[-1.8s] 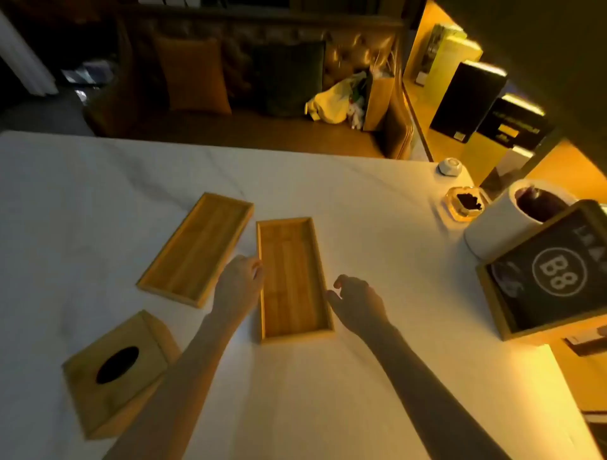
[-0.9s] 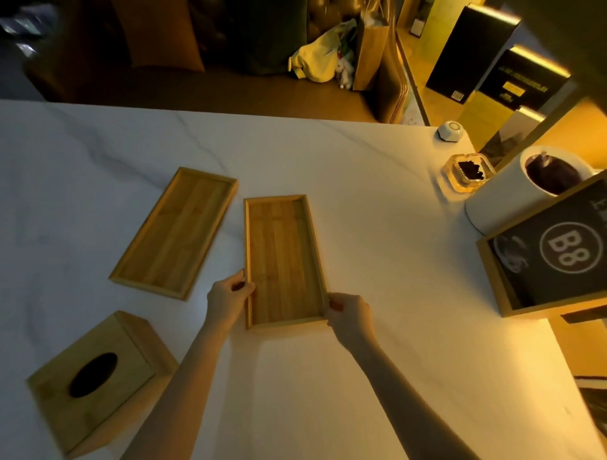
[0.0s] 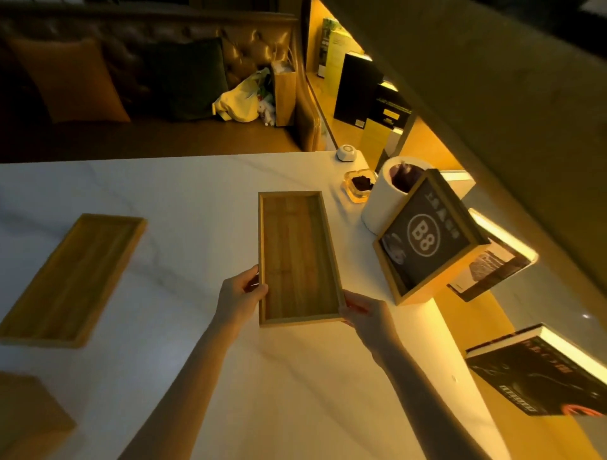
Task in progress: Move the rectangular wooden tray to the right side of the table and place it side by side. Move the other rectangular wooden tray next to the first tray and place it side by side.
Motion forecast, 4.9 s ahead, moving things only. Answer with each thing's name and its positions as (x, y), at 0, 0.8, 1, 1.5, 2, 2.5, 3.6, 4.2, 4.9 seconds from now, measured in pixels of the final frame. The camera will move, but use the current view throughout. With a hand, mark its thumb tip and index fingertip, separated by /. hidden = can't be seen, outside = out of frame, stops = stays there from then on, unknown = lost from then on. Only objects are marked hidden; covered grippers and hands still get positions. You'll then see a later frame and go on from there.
rectangular wooden tray: (297, 256) (340, 252) (341, 253) (341, 254) (344, 253) (346, 254) (350, 256) stops
left hand: (268, 280)/(262, 264) (316, 270)/(311, 256) (315, 271)/(308, 257) (318, 275)/(312, 259) (323, 290)/(316, 263) (330, 293)/(320, 267) (337, 290)/(328, 272) (204, 275)/(195, 298) (27, 307)/(7, 283)
right hand: (341, 304)/(334, 291) (376, 298)/(374, 288) (376, 297)/(373, 287) (380, 296)/(377, 287) (353, 320)/(366, 297) (361, 321)/(374, 297) (373, 311)/(377, 297) (252, 271)/(262, 281) (98, 321)/(120, 288)

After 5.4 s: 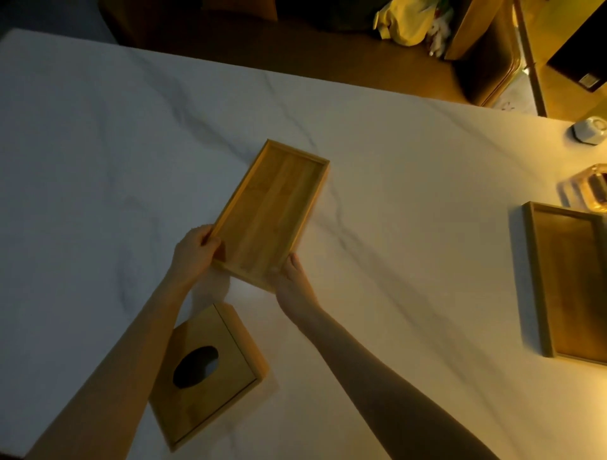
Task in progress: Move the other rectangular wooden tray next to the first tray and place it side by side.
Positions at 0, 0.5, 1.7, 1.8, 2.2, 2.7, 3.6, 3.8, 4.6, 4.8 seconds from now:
rectangular wooden tray: (270, 212) (294, 211) (461, 252) (459, 253) (457, 253) (460, 253) (469, 255) (471, 255) (485, 264) (486, 266)
left hand: (218, 236)/(225, 231) (253, 251)/(250, 236) (462, 304)/(457, 285) (462, 302)/(456, 283) (456, 292)/(446, 276) (449, 288)/(435, 270) (465, 327)/(441, 294) (475, 332)/(443, 294) (491, 346)/(456, 306) (492, 346)/(458, 311)
right hand: (266, 263)/(272, 245) (324, 275)/(327, 256) (539, 339)/(529, 317) (534, 336)/(528, 315) (524, 329)/(520, 309) (523, 326)/(520, 309) (509, 361)/(506, 336) (506, 365)/(504, 344) (534, 373)/(520, 353) (533, 375)/(524, 354)

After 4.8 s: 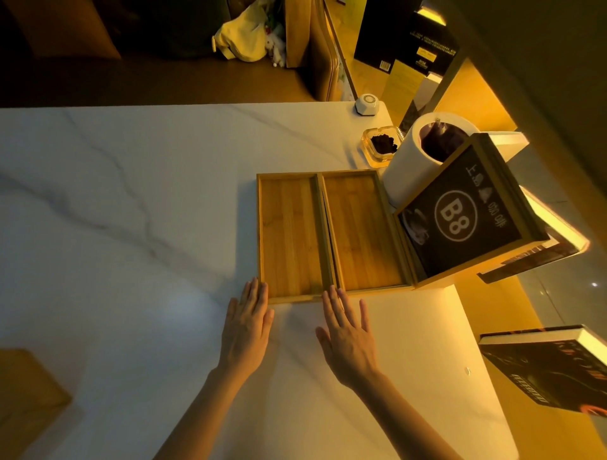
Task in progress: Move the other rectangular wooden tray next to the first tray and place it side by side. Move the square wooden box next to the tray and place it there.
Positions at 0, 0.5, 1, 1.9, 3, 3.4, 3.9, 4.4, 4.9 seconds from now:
square wooden tissue box: (22, 398) (22, 398) (22, 398) (22, 398) (22, 398) (22, 398) (22, 388) (94, 328) (248, 294)
left hand: (273, 304)/(261, 283) (277, 306)/(266, 285) (334, 321)/(326, 291) (350, 319)/(341, 286) (51, 326)/(72, 328) outside outside outside (185, 309)/(181, 302)
right hand: (319, 317)/(328, 302) (318, 327)/(329, 301) (353, 313)/(371, 282) (360, 313)/(374, 286) (116, 313)/(141, 315) (10, 423)/(44, 364) outside/(12, 414) (55, 378)/(87, 354) (257, 332)/(273, 307)

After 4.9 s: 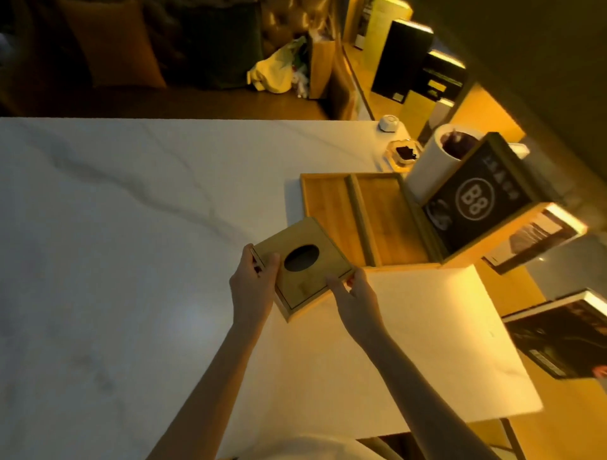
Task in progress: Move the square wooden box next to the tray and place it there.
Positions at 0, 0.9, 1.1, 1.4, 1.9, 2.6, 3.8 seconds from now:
square wooden tissue box: (302, 264) (428, 306) (429, 308) (427, 310) (429, 310) (431, 307) (458, 293)
left hand: (275, 250)/(267, 249) (431, 284)/(408, 264) (432, 291)/(413, 276) (431, 294)/(408, 273) (450, 315)/(425, 277) (454, 308)/(430, 270) (463, 296)/(452, 260)
right hand: (329, 271)/(337, 258) (491, 312)/(479, 311) (496, 314)/(483, 313) (494, 317)/(484, 313) (490, 321)/(497, 309) (478, 327)/(504, 313) (477, 306)/(512, 292)

